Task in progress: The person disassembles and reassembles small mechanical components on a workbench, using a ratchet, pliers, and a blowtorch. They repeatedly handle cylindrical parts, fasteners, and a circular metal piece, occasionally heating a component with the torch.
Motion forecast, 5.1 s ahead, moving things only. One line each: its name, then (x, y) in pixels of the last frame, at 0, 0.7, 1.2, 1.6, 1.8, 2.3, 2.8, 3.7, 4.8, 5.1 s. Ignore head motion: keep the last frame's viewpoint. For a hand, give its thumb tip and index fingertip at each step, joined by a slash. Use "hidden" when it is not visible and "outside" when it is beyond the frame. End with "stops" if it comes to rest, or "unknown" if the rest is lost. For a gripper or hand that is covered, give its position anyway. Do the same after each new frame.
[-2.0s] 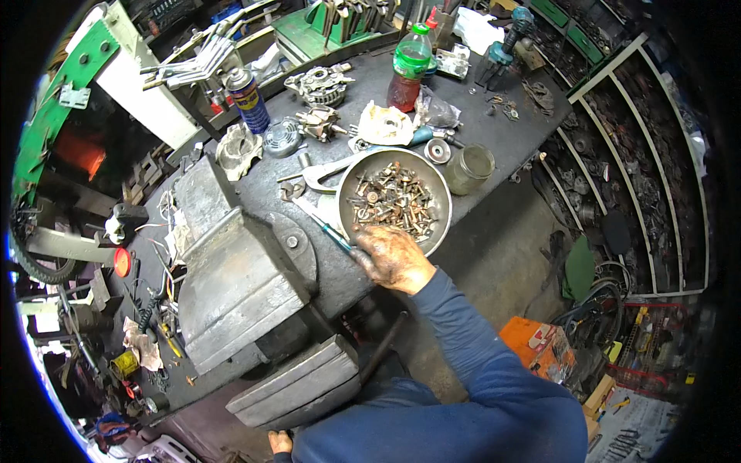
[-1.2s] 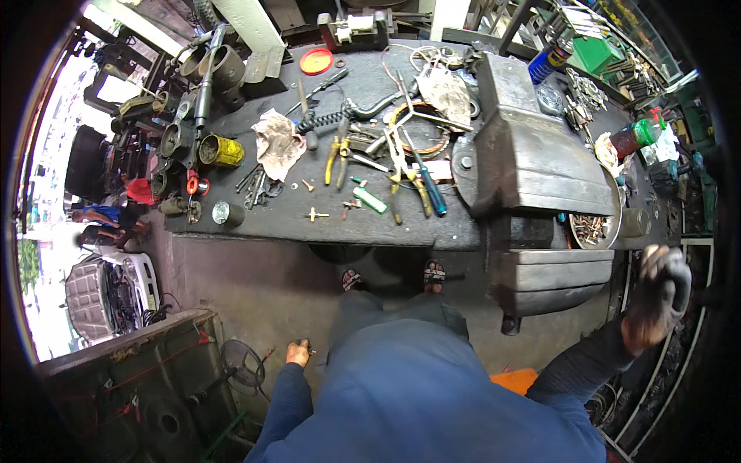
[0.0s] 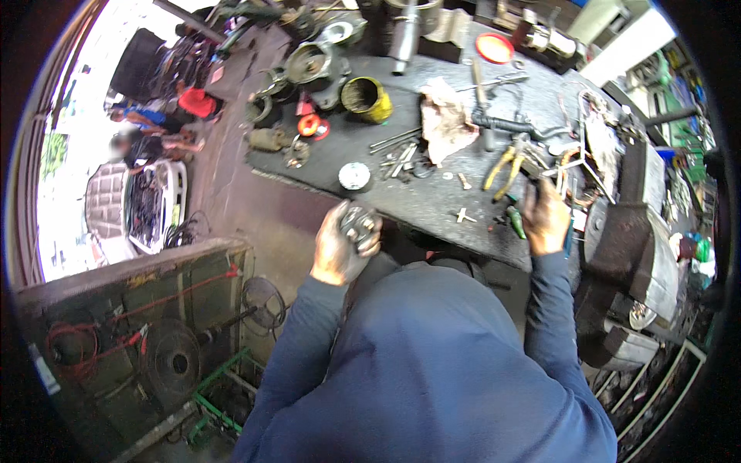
black round solenoid cap with terminal studs: (360, 223) (338, 219) (320, 218) (330, 219) (331, 221) (351, 234) (358, 232) (359, 212) (358, 246) (373, 247)
small metal wrench: hidden (358, 220) (346, 220) (352, 218) (359, 216) (374, 233) (378, 229) (380, 223) (377, 258) (384, 262)
left hand: (343, 202)/(368, 212) (330, 191)/(352, 199) (310, 189)/(329, 197) (314, 187)/(337, 195) (324, 204)/(353, 199) (373, 256)/(371, 234) (367, 238)/(360, 218) (367, 216)/(357, 200) (375, 254)/(363, 236) (382, 254)/(380, 239)
right hand: (529, 186)/(532, 184) (380, 229)/(376, 213) (350, 228)/(363, 240) (360, 227)/(375, 217) (366, 213)/(377, 212) (379, 236)/(387, 227) (381, 238)/(393, 227) (374, 230)/(391, 233) (377, 262)/(393, 255) (378, 263)/(401, 273)

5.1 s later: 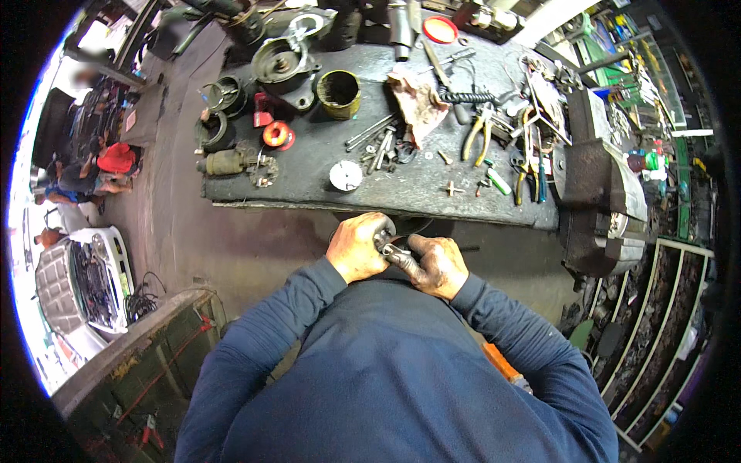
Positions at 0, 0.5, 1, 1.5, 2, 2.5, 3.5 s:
black round solenoid cap with terminal studs: (383, 242) (363, 183) (319, 175) (322, 179) (316, 168) stops
large soldering iron with gray cylindrical handle: (399, 25) (399, 25) (399, 25) (399, 25) (399, 25) (412, 19) (335, 67)
left hand: (392, 246)/(387, 232) (374, 187)/(348, 164) (339, 180)/(313, 155) (320, 194)/(320, 165) (288, 158)/(274, 133) (299, 208)/(278, 189) (278, 218)/(265, 203)
right hand: (393, 257)/(418, 258) (497, 131)/(500, 121) (459, 126)/(459, 115) (459, 133)/(463, 125) (433, 70)/(437, 64) (410, 29)/(404, 39) (373, 71)/(377, 62)

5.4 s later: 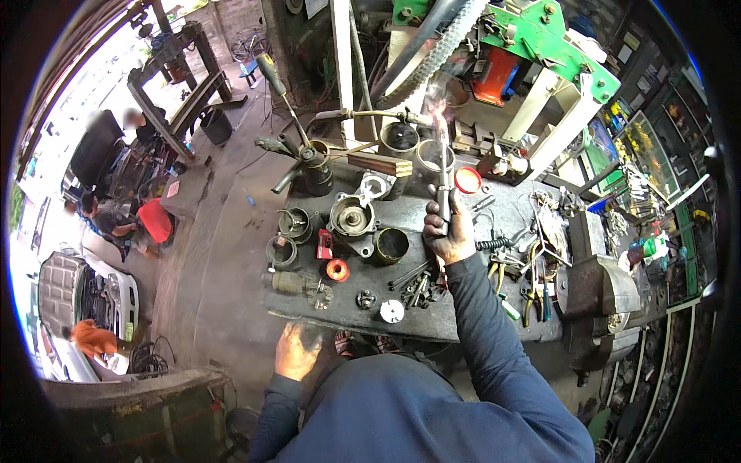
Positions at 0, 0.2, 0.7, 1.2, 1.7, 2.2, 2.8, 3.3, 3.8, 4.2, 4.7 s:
left hand: (319, 340)/(306, 326) (312, 347)/(301, 337) (304, 353)/(288, 349) (348, 420)/(350, 425) (327, 403)/(328, 407) (341, 409)/(343, 414) (339, 406)/(340, 410) (333, 404)/(334, 409) (281, 349)/(278, 353) (295, 331)/(290, 336) (293, 354)/(289, 358)
right hand: (455, 189)/(429, 189) (473, 186)/(470, 181) (353, 107)/(349, 98) (356, 101)/(354, 98) (360, 96)/(356, 93) (358, 96)/(357, 92) (357, 97)/(358, 90) (395, 75)/(390, 57) (477, 228)/(482, 221) (466, 267)/(479, 254) (449, 400)/(455, 400)

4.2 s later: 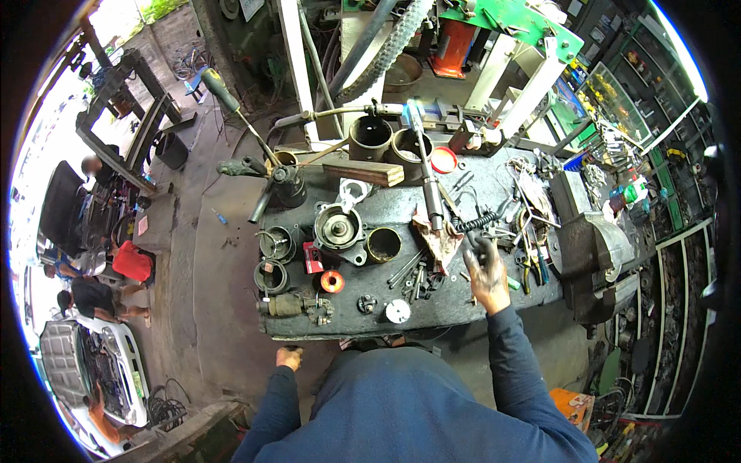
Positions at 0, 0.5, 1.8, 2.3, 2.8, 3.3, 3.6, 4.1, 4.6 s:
left hand: (300, 350)/(296, 356) (304, 372)/(301, 376) (338, 375)/(333, 379) (337, 371)/(332, 377) (326, 366)/(322, 371) (318, 360)/(314, 363) (320, 361)/(316, 364) (322, 380)/(320, 384) (325, 378)/(324, 381)
right hand: (463, 256)/(473, 239) (468, 381)/(473, 379) (463, 330)/(462, 331) (473, 348)/(474, 343) (465, 341)/(467, 345) (463, 355)/(465, 361) (464, 340)/(464, 344) (458, 342)/(462, 343) (462, 333)/(466, 337)

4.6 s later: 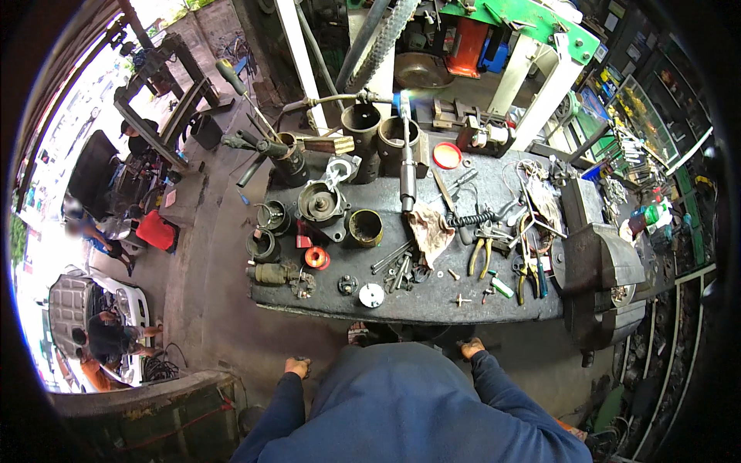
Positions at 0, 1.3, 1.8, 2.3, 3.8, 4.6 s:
black round solenoid cap with terminal studs: (347, 285) (347, 285) hidden hidden (364, 295) (370, 300)
dark cylindrical solenoid body with silver top: (372, 296) (371, 296) (374, 294) (347, 265) (353, 256) (353, 256)
left hand: (309, 359)/(307, 362) (374, 317)/(363, 280) (381, 299)/(370, 286) (357, 277)/(344, 254) (370, 309)/(361, 281) (374, 311)/(371, 286)
right hand: (457, 341)/(462, 347) (463, 369)/(463, 373) (457, 363)/(458, 365) (461, 370)/(461, 374) stops

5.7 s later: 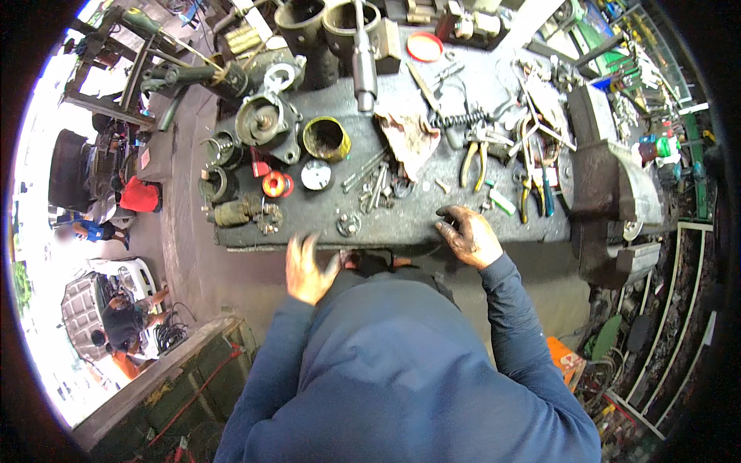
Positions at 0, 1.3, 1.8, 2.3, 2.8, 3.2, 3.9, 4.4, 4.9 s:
black round solenoid cap with terminal studs: (348, 223) (348, 223) (348, 223) (348, 223) (348, 223) (349, 222) (355, 236) (358, 242) (369, 244)
left hand: (336, 258)/(317, 233) (290, 296)/(287, 298) (298, 296)/(296, 301) (296, 302)/(294, 308) (292, 279)/(284, 272) (353, 243)/(335, 211) (356, 251)/(353, 217) (358, 256)/(355, 201) (373, 262)/(368, 203)
right hand: (440, 225)/(443, 214) (351, 165)/(343, 147) (356, 153)/(357, 148) (359, 152)/(361, 146) (349, 155)/(347, 145) (382, 240)/(377, 210) (410, 256)/(384, 227) (394, 272)/(372, 242) (422, 257)/(402, 233)

